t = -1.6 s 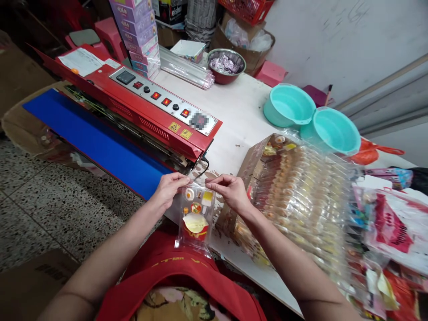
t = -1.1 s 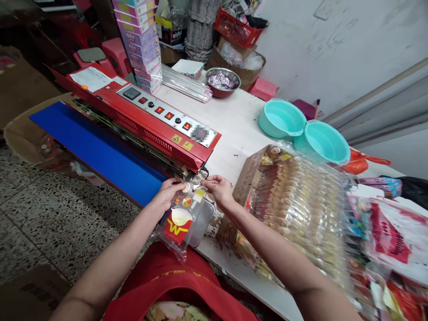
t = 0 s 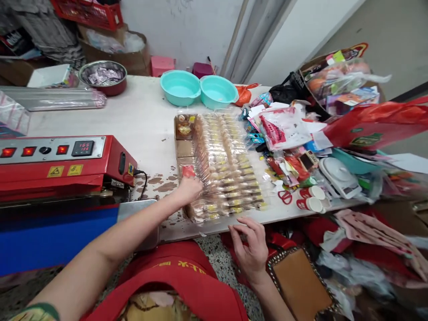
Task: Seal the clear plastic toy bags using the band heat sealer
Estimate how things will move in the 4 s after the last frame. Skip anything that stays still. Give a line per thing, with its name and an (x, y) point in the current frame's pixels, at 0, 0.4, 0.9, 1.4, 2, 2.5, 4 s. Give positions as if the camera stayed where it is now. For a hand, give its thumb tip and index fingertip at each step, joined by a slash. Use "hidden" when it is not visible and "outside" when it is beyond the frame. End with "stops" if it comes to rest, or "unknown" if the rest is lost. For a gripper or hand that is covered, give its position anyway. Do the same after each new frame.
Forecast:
clear bag of toy fries and food: (189, 173) (191, 171) (188, 165) (158, 205) (119, 241) (128, 232) (125, 233)
left hand: (196, 192)/(198, 188) (195, 188)/(195, 190) (194, 150)/(194, 149) (159, 205)/(160, 190) (110, 239)/(120, 224) (127, 226)/(128, 213) (91, 252)/(88, 254)
right hand: (233, 227)/(234, 227) (245, 224)/(247, 223) (193, 173)/(193, 154) (163, 176)/(178, 156) (138, 203)/(138, 200) (146, 205)/(143, 206) (143, 215)/(150, 208)

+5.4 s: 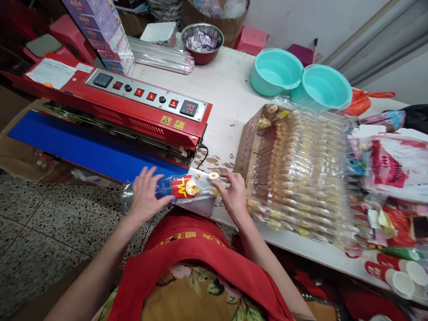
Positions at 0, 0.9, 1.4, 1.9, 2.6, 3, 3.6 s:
clear bag of toy fries and food: (183, 187) (186, 187) (192, 186) (194, 186) stops
left hand: (169, 194)/(160, 176) (185, 201)/(189, 184) (185, 188)/(191, 185) (189, 180)/(187, 183) (190, 183)/(188, 186) (192, 184)/(191, 187) (198, 180)/(198, 182)
right hand: (209, 181)/(217, 177) (203, 183)/(203, 184) (208, 185)/(219, 176) (209, 183)/(218, 174) (215, 185)/(220, 177) (214, 178)/(219, 176) (218, 176)/(214, 174)

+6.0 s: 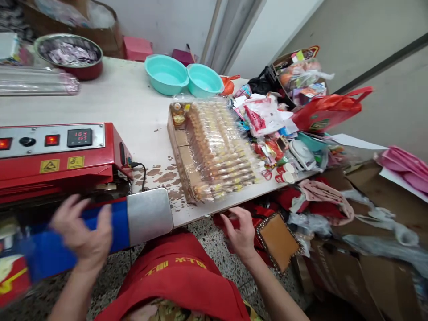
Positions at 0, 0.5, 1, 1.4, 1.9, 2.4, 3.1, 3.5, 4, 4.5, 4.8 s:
clear bag of toy fries and food: hidden (247, 195) hidden (158, 315) (78, 265) (32, 264) outside hidden hidden hidden hidden
clear bag of toy fries and food: hidden hidden hidden hidden hidden (202, 194) (229, 187) (173, 217) (129, 234) (64, 249) outside
left hand: (111, 211)/(91, 199) (211, 203)/(214, 202) (217, 183)/(198, 163) (132, 185)/(133, 191) (113, 200)/(106, 200) (65, 217)/(30, 223) (217, 172)/(208, 174) (154, 172)/(150, 175) (120, 197)/(113, 198) (41, 220)/(16, 232) (82, 222)/(81, 225)
right hand: (225, 216)/(227, 209) (233, 198)/(230, 198) (245, 173)/(239, 169) (155, 190)/(161, 185) (127, 186)/(138, 179) (195, 218)/(197, 209) (239, 170)/(243, 175) (169, 172)/(173, 170) (130, 186)/(138, 178) (153, 158)/(158, 169) (190, 122)/(191, 114)

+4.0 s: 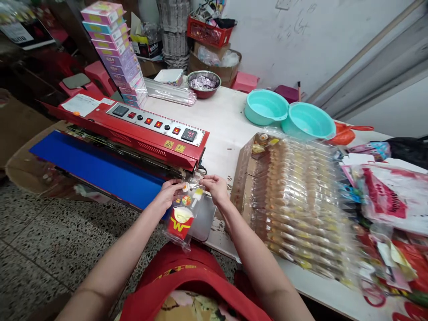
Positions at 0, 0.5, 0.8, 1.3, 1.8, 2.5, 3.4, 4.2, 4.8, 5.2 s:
clear bag of toy fries and food: (183, 214) (147, 193) (122, 178) (122, 178) (122, 178) hidden hidden hidden hidden hidden
clear bag of toy fries and food: (263, 144) (263, 144) (263, 144) (266, 145) (266, 181) (210, 199) (182, 217) (185, 207) stops
left hand: (188, 183)/(182, 181) (147, 168)/(137, 167) (165, 184)/(162, 185) (173, 217)/(174, 214) (275, 167)/(275, 159) (209, 183)/(205, 166) (178, 214)/(179, 206) (141, 190)/(138, 191) (180, 222)/(186, 202) (179, 222)/(185, 202)
right hand: (199, 180)/(205, 178) (227, 169)/(224, 180) (276, 156)/(282, 149) (278, 135)/(279, 137) (302, 170)/(297, 171) (234, 183)/(241, 181) (205, 214)/(209, 210) (212, 211)/(218, 211) (207, 216)/(217, 206) (204, 207)/(217, 199)

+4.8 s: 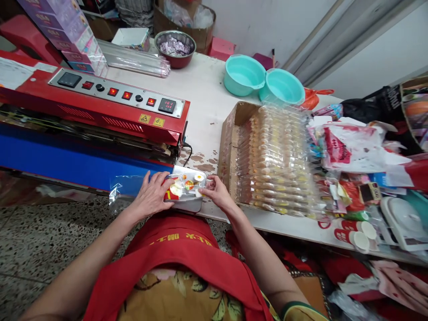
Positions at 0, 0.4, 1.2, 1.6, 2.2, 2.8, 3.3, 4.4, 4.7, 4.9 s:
clear bag of toy fries and food: (177, 188) (177, 187) (174, 187) (177, 188) (178, 187) (175, 189) (172, 200) (160, 198) (162, 195) (162, 193)
left hand: (172, 200)/(175, 179) (171, 200)/(174, 180) (174, 193)/(177, 178) (180, 181)/(182, 181) (181, 196)/(188, 189) (177, 183)/(177, 185) (194, 178)/(194, 178) (175, 157)/(173, 163) (173, 153)/(172, 160) (174, 151)/(172, 157)
right hand: (199, 189)/(207, 179) (194, 182)/(205, 172) (202, 181)/(206, 179) (198, 182)/(203, 177) (196, 180)/(201, 176) (195, 182)/(200, 176) (196, 176)/(194, 174) (188, 171)/(192, 175) (188, 166)/(193, 169) (186, 164)/(190, 165)

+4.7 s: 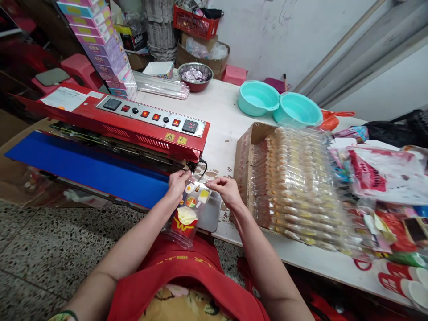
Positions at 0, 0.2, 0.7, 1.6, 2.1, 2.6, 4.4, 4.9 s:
clear bag of toy fries and food: (187, 212) (187, 210) (180, 198) (114, 172) hidden hidden hidden hidden
left hand: (193, 170)/(190, 175) (193, 167)/(190, 173) (181, 174)/(176, 171) (239, 207)/(237, 180) (311, 245)/(323, 244) (309, 240)/(306, 238) unknown
right hand: (207, 183)/(211, 186) (205, 181)/(207, 182) (198, 169)/(203, 169) (254, 181)/(223, 179) (332, 262)/(340, 250) (329, 252)/(333, 253) (213, 187)/(215, 183) (323, 260)/(328, 248)

